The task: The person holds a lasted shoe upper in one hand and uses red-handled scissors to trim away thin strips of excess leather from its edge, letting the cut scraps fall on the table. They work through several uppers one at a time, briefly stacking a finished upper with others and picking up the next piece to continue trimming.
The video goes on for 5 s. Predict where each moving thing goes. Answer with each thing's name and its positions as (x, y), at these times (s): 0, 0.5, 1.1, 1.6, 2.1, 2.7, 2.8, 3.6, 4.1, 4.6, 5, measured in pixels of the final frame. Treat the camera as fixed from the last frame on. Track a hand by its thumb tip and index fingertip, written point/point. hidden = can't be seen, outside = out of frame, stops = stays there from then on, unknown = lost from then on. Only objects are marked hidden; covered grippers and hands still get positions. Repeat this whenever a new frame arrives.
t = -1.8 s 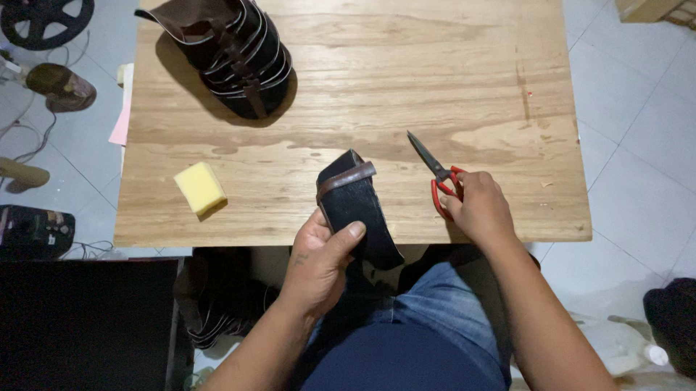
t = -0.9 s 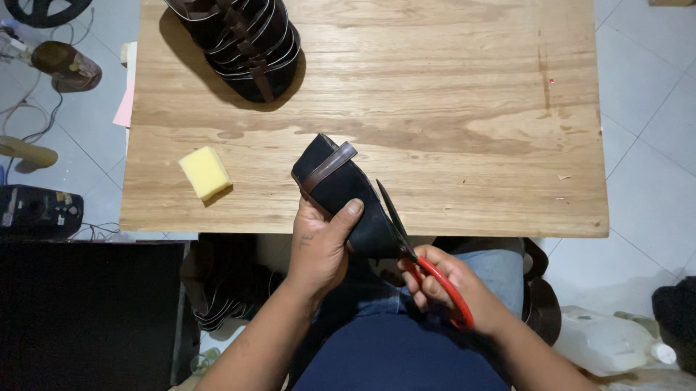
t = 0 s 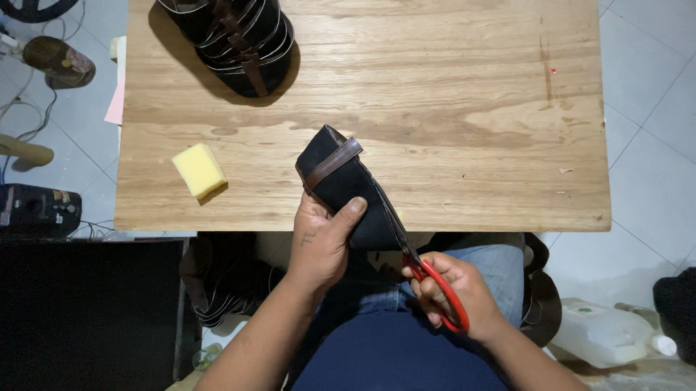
red-handled scissors: (412, 254) (419, 258) (418, 248) (417, 247) (417, 247) (418, 247) (421, 250) (408, 236) (438, 198) (430, 229) (413, 253)
black and brown leather shoe upper: (344, 187) (354, 188) (354, 175) (355, 180) (350, 180) (352, 181) (344, 179) (347, 183) (361, 191) (336, 176) (324, 173)
left hand: (363, 201)/(349, 169) (370, 210)/(358, 173) (365, 195)/(360, 167) (369, 201)/(366, 172) (347, 189)/(354, 166) (363, 193)/(368, 176) (346, 183)/(352, 163) (387, 216)/(381, 205) (383, 213)/(382, 200) (360, 192)/(356, 174) (349, 189)/(339, 167)
right hand: (421, 279)/(409, 276) (427, 279)/(412, 273) (427, 271)/(413, 268) (421, 269)/(413, 267) (427, 267)/(409, 266) (414, 280)/(431, 247) (416, 283)/(426, 254) (389, 247)/(416, 222) (401, 239)/(426, 203) (424, 261)/(422, 230) (413, 285)/(412, 270)

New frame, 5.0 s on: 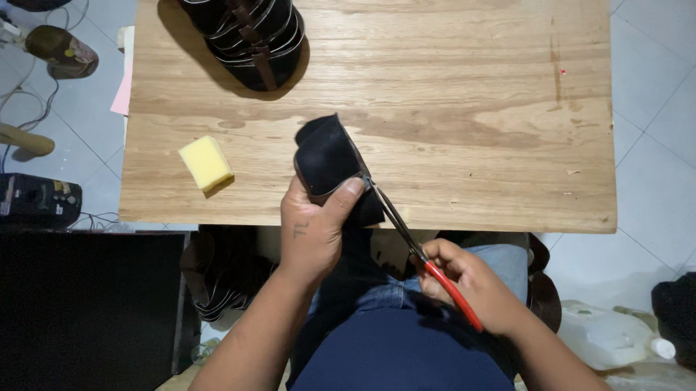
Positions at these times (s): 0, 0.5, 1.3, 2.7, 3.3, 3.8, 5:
red-handled scissors: (418, 251) (414, 243) (415, 247) (419, 242) (435, 236) (504, 208) (457, 189)
black and brown leather shoe upper: (333, 168) (359, 190) (362, 195) (353, 183) (370, 185) (421, 195) (534, 73)
left hand: (358, 185)/(348, 163) (379, 202)/(369, 178) (379, 206)/(360, 173) (383, 201)/(369, 171) (382, 207)/(372, 163) (420, 254)/(419, 222) (350, 182)/(359, 167)
right hand: (418, 283)/(417, 268) (416, 265)/(409, 255) (418, 265)/(408, 264) (413, 274)/(413, 249) (429, 259)/(428, 252) (452, 248)/(474, 210) (429, 224)/(451, 192)

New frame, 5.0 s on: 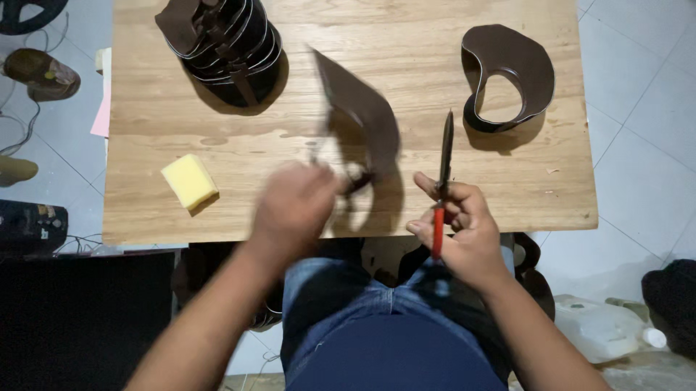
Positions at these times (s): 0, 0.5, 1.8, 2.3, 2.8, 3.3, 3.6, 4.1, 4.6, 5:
red-handled scissors: (442, 193) (440, 202) (403, 264) (403, 265) (403, 263) (404, 268) (404, 266) (408, 262) (411, 262) (415, 263)
black and brown leather shoe upper: (359, 125) (361, 213) (329, 200) (334, 200) (334, 198) (335, 197) (342, 200) (355, 210) (359, 210) (364, 220)
left hand: (334, 193)/(342, 178) (394, 272)/(387, 228) (345, 222)/(320, 178) (355, 227)/(338, 186) (355, 230)/(342, 190) (335, 220)/(330, 178) (344, 223)/(339, 183) (361, 232)/(358, 196) (329, 209)/(341, 185) (349, 220)/(347, 193)
right hand: (416, 229)/(436, 197) (409, 246)/(423, 207) (419, 286)/(399, 284) (420, 285)/(398, 285) (421, 283)/(402, 286) (420, 281)/(402, 291) (419, 280)/(401, 288) (419, 280)/(401, 283) stops

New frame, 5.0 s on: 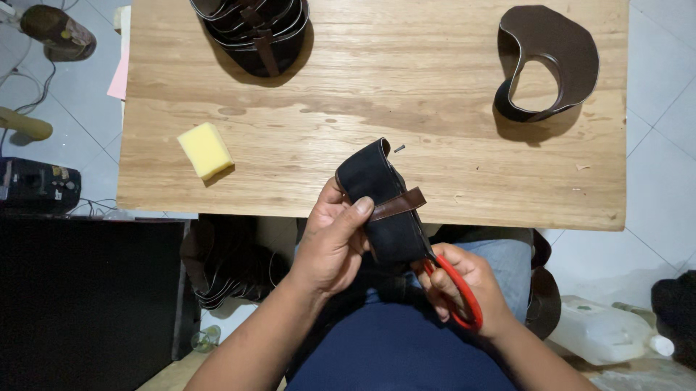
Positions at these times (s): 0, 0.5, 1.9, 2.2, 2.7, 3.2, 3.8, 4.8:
red-handled scissors: (428, 251) (432, 245) (462, 223) (531, 168) (548, 90) (460, 192) (456, 191) (525, 211)
black and brown leather shoe upper: (383, 203) (387, 208) (387, 196) (439, 109) (548, 54) stops
black and brown leather shoe upper: (232, 8) (232, 8) (232, 8) (232, 8) (232, 8) outside (309, 62) (413, 147)
stack of nested leather shoe uppers: (256, 33) (256, 33) (256, 33) (256, 33) (256, 33) (259, 14) (327, 110) (324, 110)
left hand: (367, 202)/(366, 174) (376, 210)/(372, 172) (389, 231)/(407, 225) (367, 224)/(372, 193) (308, 147)/(300, 131) (287, 35)/outside (301, 105)/(302, 94) (371, 213)/(382, 197)
right hand: (434, 268)/(416, 267) (431, 263)/(420, 259) (418, 265)/(436, 223) (489, 194)/(516, 156) (541, 117)/(568, 80) (443, 225)/(459, 199) (436, 226)/(451, 199) (460, 243)/(485, 198)

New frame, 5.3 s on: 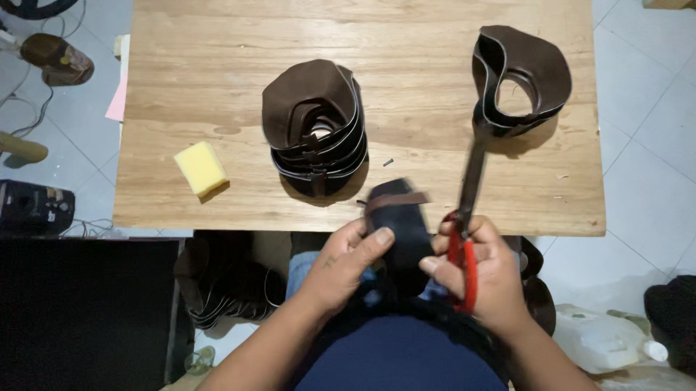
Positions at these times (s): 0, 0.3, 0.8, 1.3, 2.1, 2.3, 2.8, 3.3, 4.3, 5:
red-handled scissors: (461, 223) (444, 228) (418, 261) (422, 264) (424, 268) (420, 268) (421, 262) (444, 237) (471, 196) (426, 235)
black and brown leather shoe upper: (399, 228) (353, 208) (342, 197) (348, 194) (357, 194) (360, 198) (370, 204) (371, 207) (373, 172) (379, 193)
left hand: (386, 235)/(400, 226) (369, 234)/(365, 192) (367, 218)/(358, 187) (371, 217)/(364, 186) (353, 208)/(351, 175) (358, 215)/(356, 180) (371, 217)/(370, 191) (369, 227)/(375, 193) (386, 196)/(386, 176) (386, 190)/(379, 167)
right hand: (428, 267)/(445, 232) (442, 260)/(433, 241) (429, 284)/(411, 279) (428, 289)/(416, 285) (437, 285)/(417, 292) (437, 287)/(415, 295) (434, 280)/(415, 285) (438, 268)/(429, 249) (442, 243)/(451, 209) (427, 258)/(421, 253)

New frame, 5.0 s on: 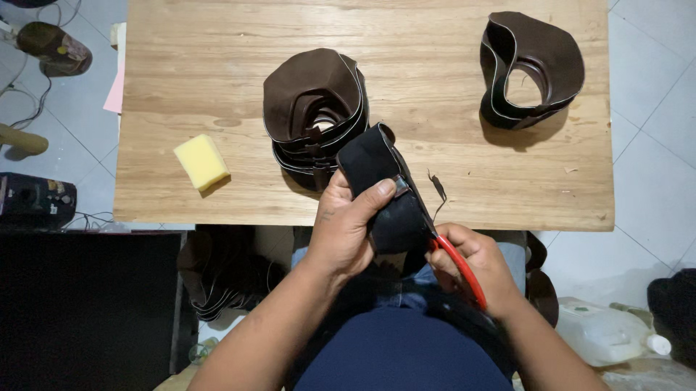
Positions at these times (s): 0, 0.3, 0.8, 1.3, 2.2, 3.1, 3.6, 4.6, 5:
red-handled scissors: (431, 229) (432, 231) (430, 233) (431, 234) (448, 234) (540, 75) (519, 90) (518, 86) (400, 140)
black and brown leather shoe upper: (384, 189) (384, 193) (385, 199) (392, 205) (393, 188) (545, 37) (524, 60) (529, 54) (527, 60)
black and brown leather shoe upper: (312, 96) (312, 96) (312, 96) (312, 96) (312, 96) (312, 97) (321, 84) (317, 99) (357, 95)
left hand: (390, 184)/(383, 161) (389, 187)/(379, 155) (395, 198)/(380, 153) (405, 209)/(390, 165) (404, 189)/(396, 152) (325, 133)/(325, 121) (333, 145)/(338, 129) (301, 128)/(303, 118) (363, 181)/(375, 165)
right hand: (431, 253)/(425, 247) (436, 252)/(425, 255) (431, 255)/(420, 248) (427, 259)/(422, 251) (444, 266)/(441, 255) (535, 102)/(562, 76) (498, 120)/(536, 96) (507, 116)/(530, 86) (417, 169)/(423, 137)

